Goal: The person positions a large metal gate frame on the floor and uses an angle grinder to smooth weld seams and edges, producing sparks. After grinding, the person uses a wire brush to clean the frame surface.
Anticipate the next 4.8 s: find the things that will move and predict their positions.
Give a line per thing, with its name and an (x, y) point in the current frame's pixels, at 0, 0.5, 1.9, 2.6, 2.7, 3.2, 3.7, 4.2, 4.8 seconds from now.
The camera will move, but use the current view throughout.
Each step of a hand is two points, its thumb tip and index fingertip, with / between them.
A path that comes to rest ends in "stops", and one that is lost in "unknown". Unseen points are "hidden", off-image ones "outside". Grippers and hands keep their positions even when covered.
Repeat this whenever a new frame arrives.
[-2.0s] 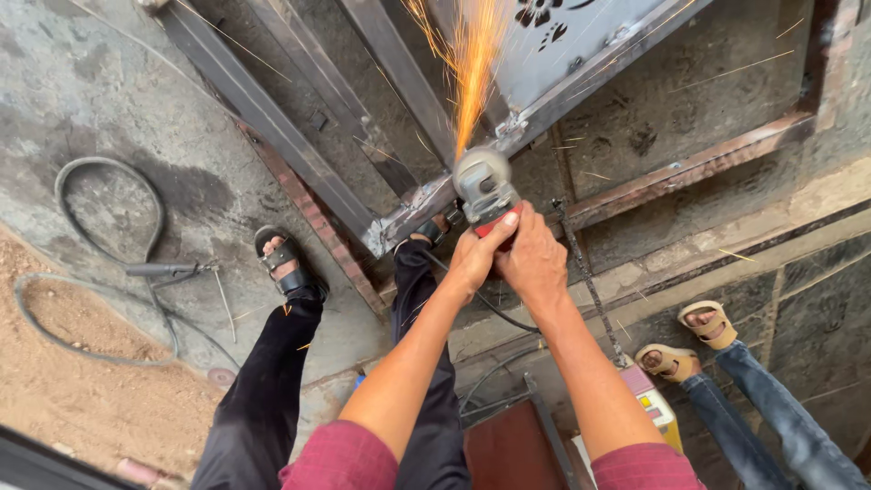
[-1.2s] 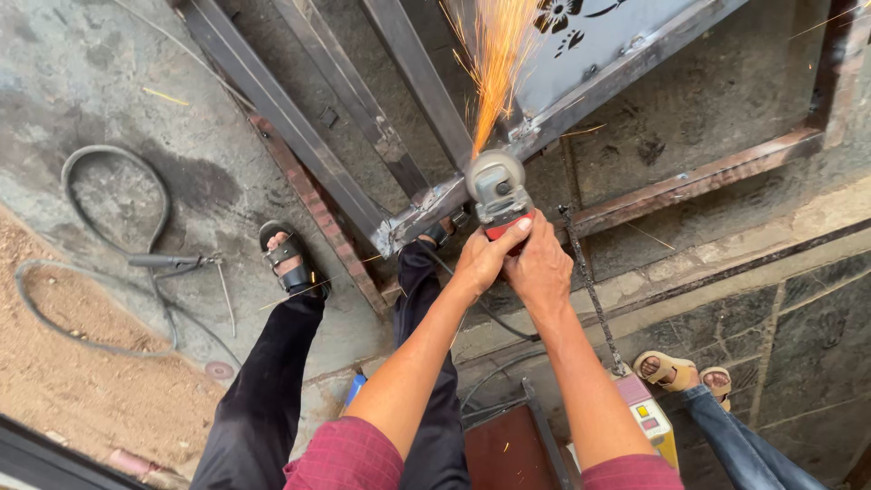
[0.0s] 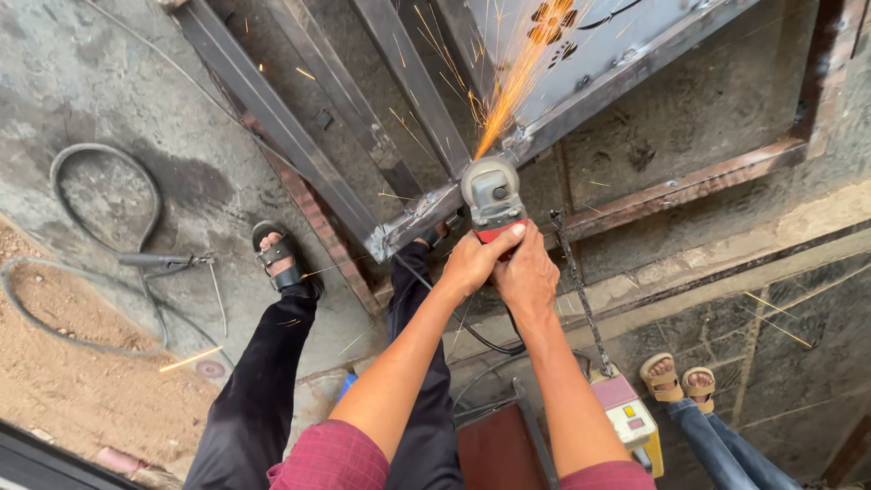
red and grey angle grinder: (498, 229) (500, 235) (500, 228) (531, 210) (543, 204) (554, 193) (550, 199) (542, 198) (549, 202)
left hand: (520, 227)/(510, 230) (516, 239)/(507, 247) (522, 227)/(513, 243) (554, 211)/(524, 217) (566, 205)/(537, 212) (577, 187)/(552, 208) (573, 195)/(546, 214) (563, 196)/(540, 214) (571, 196)/(553, 216)
right hand: (498, 243)/(526, 221) (493, 250)/(521, 232) (493, 241)/(522, 234) (527, 217)/(548, 218) (534, 211)/(558, 212) (551, 201)/(572, 203) (545, 209)/(567, 207) (540, 212)/(560, 207) (546, 214)/(569, 208)

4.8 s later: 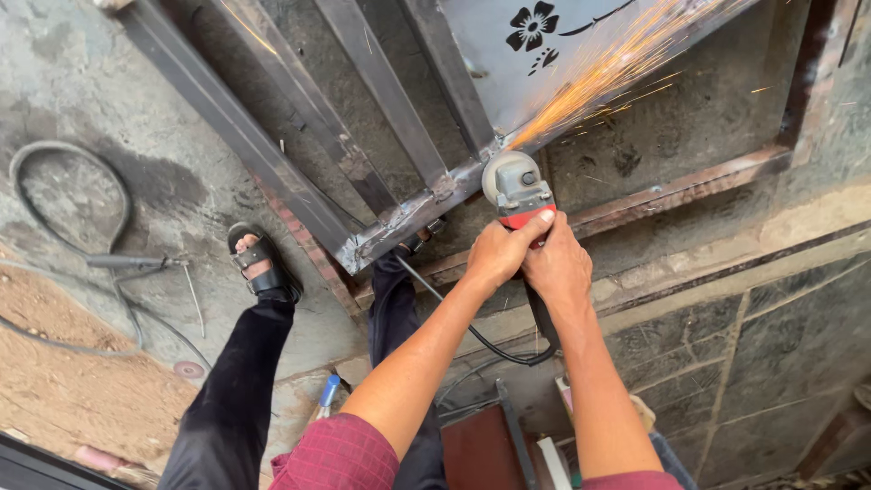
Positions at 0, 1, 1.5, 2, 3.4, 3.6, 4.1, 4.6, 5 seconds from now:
right hand: (521, 230)/(546, 223) (522, 226)/(548, 218) (528, 223)/(555, 217) (531, 223)/(553, 215) (533, 226)/(558, 216) (530, 230)/(553, 220) (521, 223)/(546, 203) (518, 228)/(542, 217) (518, 223)/(544, 218)

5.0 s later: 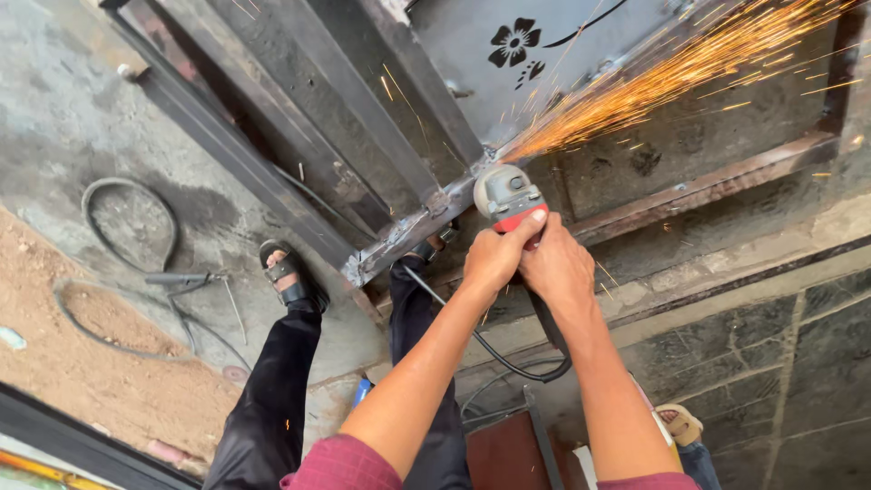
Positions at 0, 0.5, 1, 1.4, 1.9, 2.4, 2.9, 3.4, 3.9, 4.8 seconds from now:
red and grey angle grinder: (520, 220) (533, 216) (541, 209) (515, 229) (535, 222) (521, 220) (502, 221) (417, 297) (435, 218) (323, 190)
left hand: (538, 217)/(527, 248) (550, 211)/(531, 237) (559, 204)/(537, 228) (532, 229)/(522, 239) (545, 224)/(531, 232) (539, 217)/(523, 219) (522, 217)/(506, 222) (362, 469)/(379, 400) (164, 324)/(161, 305) (149, 364)/(173, 287)
right hand: (517, 234)/(545, 226) (526, 231)/(555, 222) (533, 225)/(565, 220) (516, 241)/(538, 227) (528, 230)/(550, 227) (519, 230)/(549, 207) (496, 232)/(526, 210) (435, 274)/(421, 272) (420, 184)/(460, 192) (319, 127)/(355, 141)

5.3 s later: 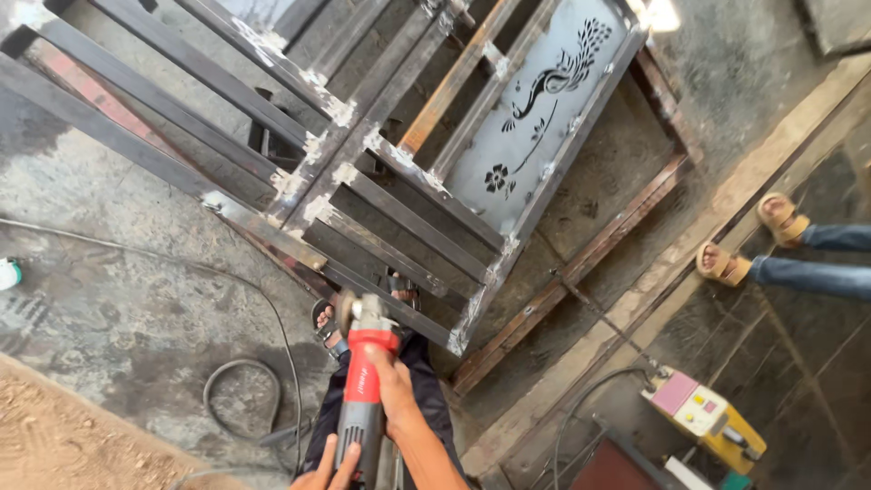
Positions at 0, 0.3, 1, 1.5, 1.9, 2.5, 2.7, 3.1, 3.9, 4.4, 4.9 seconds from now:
red and grey angle grinder: (365, 378) (315, 383) (114, 389) outside outside (56, 330) (95, 285) (99, 289) hidden hidden hidden
short dark steel chisel: (395, 461) (395, 461) (395, 461) (395, 461) (395, 461) (395, 461) (380, 429) (402, 334) (84, 147) (192, 73) (167, 78)
left hand: (362, 453)/(369, 431) (315, 447)/(334, 422) (211, 392)/(178, 400) (6, 427)/outside outside (81, 362)/(41, 352) (111, 320)/(71, 308) (135, 286)/(103, 286) (75, 156)/(70, 149) (174, 94)/(164, 71) (169, 91)/(161, 72)
right hand: (371, 341)/(358, 353) (336, 366)/(325, 357) (511, 428)/(532, 432) outside (544, 436)/(559, 428) (352, 423)/(363, 430) (334, 382)/(344, 389) (364, 308)/(378, 309) (444, 342)/(454, 338) (331, 135)/(325, 110) (330, 117)/(322, 97)

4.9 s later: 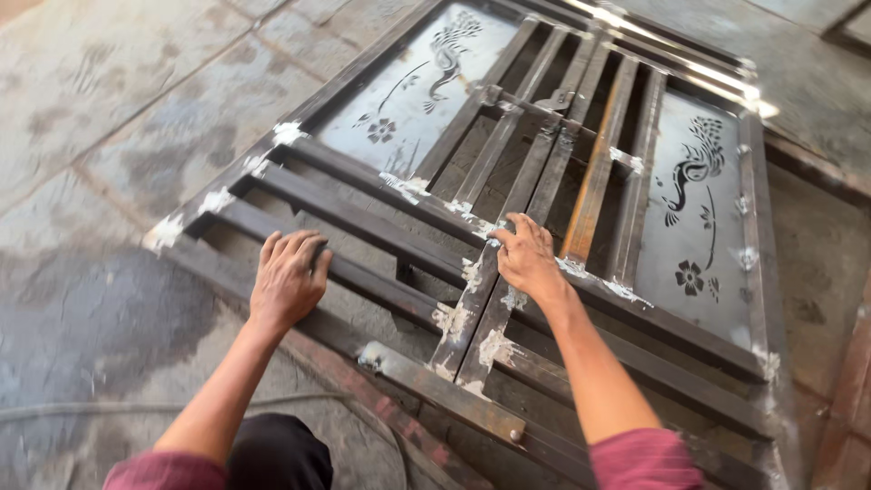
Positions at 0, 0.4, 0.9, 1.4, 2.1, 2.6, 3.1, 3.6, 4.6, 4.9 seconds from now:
short dark steel chisel: (317, 255) (313, 252) (325, 259) (322, 260) (310, 270) (310, 274) (311, 270) (318, 272) stops
long flat blue metal bar: hidden hidden hidden hidden hidden hidden (625, 342) (582, 336) (589, 323) (586, 337)
left hand: (329, 250)/(321, 233) (330, 252)/(317, 233) (331, 253)/(323, 251) (328, 251)/(316, 249) (312, 269)/(299, 265) (321, 277)/(310, 281) (312, 262)/(305, 258) stops
right hand: (497, 239)/(485, 220) (616, 357)/(626, 343) unknown

